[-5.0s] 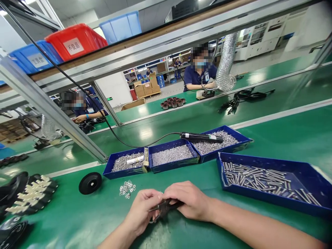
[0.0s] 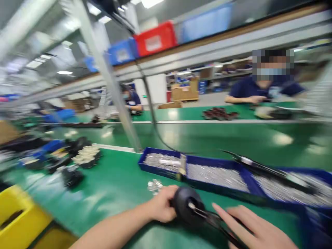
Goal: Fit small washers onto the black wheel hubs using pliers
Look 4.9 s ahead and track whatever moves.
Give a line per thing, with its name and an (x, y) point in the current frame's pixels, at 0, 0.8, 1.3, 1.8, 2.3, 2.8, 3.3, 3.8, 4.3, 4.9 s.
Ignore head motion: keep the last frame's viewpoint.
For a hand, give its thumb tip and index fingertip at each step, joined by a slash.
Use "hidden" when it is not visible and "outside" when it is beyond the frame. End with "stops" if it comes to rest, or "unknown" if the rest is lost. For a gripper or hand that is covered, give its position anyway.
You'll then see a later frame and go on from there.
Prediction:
black-handled pliers: hidden hidden (221, 228) (222, 229) (222, 232) (222, 228) (220, 228) (212, 232) (218, 233) hidden
black wheel hub: (188, 206) (189, 207) (190, 207) (192, 207) (192, 210) (192, 210) (193, 205) (189, 202) (188, 201) (120, 147)
small metal ring washer: hidden hidden (192, 208) (192, 208) (193, 211) (193, 212) (191, 208) (185, 201) (180, 198) hidden

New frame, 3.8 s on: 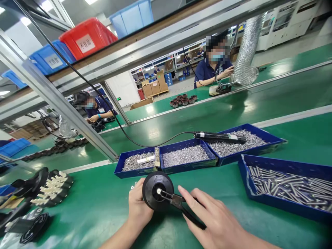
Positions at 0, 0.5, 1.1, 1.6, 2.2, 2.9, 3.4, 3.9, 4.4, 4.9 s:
black-handled pliers: (183, 206) (184, 205) hidden hidden (188, 177) (186, 179) (184, 180) (183, 185) (182, 193) (179, 197)
black wheel hub: (158, 191) (154, 190) (89, 166) (109, 168) (102, 179) stops
small metal ring washer: hidden hidden (174, 196) (174, 196) (174, 196) (174, 196) (168, 191) (162, 186) (160, 187) (160, 189)
left hand: (158, 190)/(161, 192) (157, 190)/(158, 191) (98, 165)/(98, 166) (106, 175)/(106, 168) (165, 198)/(169, 195) (175, 198)/(178, 197) (176, 197)/(179, 199) (163, 183)/(162, 186) (160, 184)/(159, 188) (160, 185)/(160, 188)

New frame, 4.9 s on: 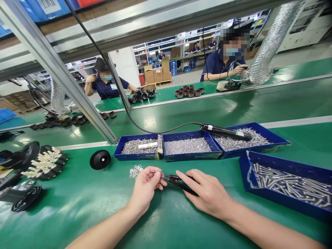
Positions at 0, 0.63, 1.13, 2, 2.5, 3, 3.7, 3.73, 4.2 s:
black-handled pliers: (180, 183) (179, 182) (178, 180) hidden hidden hidden (186, 165) stops
black wheel hub: (24, 198) (24, 198) (24, 198) (24, 198) (10, 209) (67, 192) (150, 160) (150, 160) (149, 164)
small metal ring washer: (162, 174) (162, 174) (161, 175) hidden hidden hidden (170, 153) stops
left hand: (164, 170)/(162, 173) (163, 170)/(161, 172) (163, 171)/(161, 173) (80, 163)/(88, 160) (5, 220)/(6, 215) (73, 201)/(70, 200) (149, 159)/(155, 161) unknown

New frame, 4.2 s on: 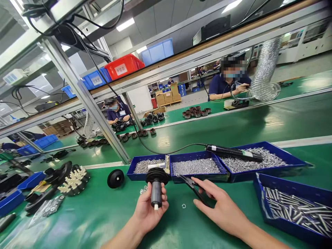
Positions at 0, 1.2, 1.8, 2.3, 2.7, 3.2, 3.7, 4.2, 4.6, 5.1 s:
black-handled pliers: (195, 189) (192, 199) (193, 200) (193, 200) (192, 204) (193, 204) (193, 203) (195, 206) (195, 207) (193, 212)
black wheel hub: (157, 184) (170, 191) (168, 194) (169, 197) (168, 196) (169, 196) (170, 196) (170, 200) (171, 201) (170, 205)
small metal ring washer: (178, 175) (172, 187) (169, 190) (171, 190) (170, 192) (171, 193) (172, 193) (173, 198) (173, 200) (172, 205)
left hand: (151, 183)/(162, 185) (173, 202)/(170, 186) (170, 202)/(170, 188) (174, 205)/(174, 193) (173, 204)/(173, 194) (174, 202)/(174, 196) (174, 201)/(174, 196) (174, 204)/(175, 198) (174, 205)/(175, 200) (172, 205)/(176, 203)
right hand: (196, 198)/(191, 178) (205, 209)/(187, 185) (203, 207)/(188, 186) (204, 208)/(189, 187) (203, 211)/(188, 191) (207, 210)/(189, 190) (208, 211)/(190, 190) (216, 214)/(190, 193) (221, 214)/(190, 195) (213, 216)/(189, 198)

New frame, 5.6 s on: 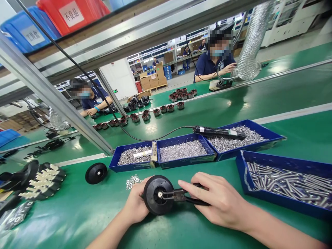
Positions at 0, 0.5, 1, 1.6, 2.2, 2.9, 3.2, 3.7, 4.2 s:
black-handled pliers: (184, 197) (181, 197) (181, 197) (179, 202) (178, 200) (178, 199) (178, 199) (181, 197) (183, 183)
black wheel hub: (158, 195) (155, 190) (156, 191) (154, 190) (152, 190) (152, 188) (153, 188) (152, 187) (165, 199)
small metal ring washer: (160, 195) (157, 190) (157, 191) (155, 191) (154, 190) (154, 188) (154, 188) (152, 186) hidden
left hand: (163, 197)/(163, 200) (157, 190)/(155, 196) (157, 191)/(156, 197) (153, 190)/(153, 194) (153, 189)/(151, 195) (153, 188)/(152, 190) (153, 189)/(152, 191) (153, 187)/(153, 189) (166, 199)/(170, 190)
right hand: (197, 193)/(179, 183) (191, 199)/(177, 183) (188, 200)/(176, 182) (185, 211)/(175, 187) (183, 210)/(175, 185) (185, 205)/(175, 183) (184, 205)/(174, 184) (186, 205)/(177, 182) (184, 196)/(178, 170)

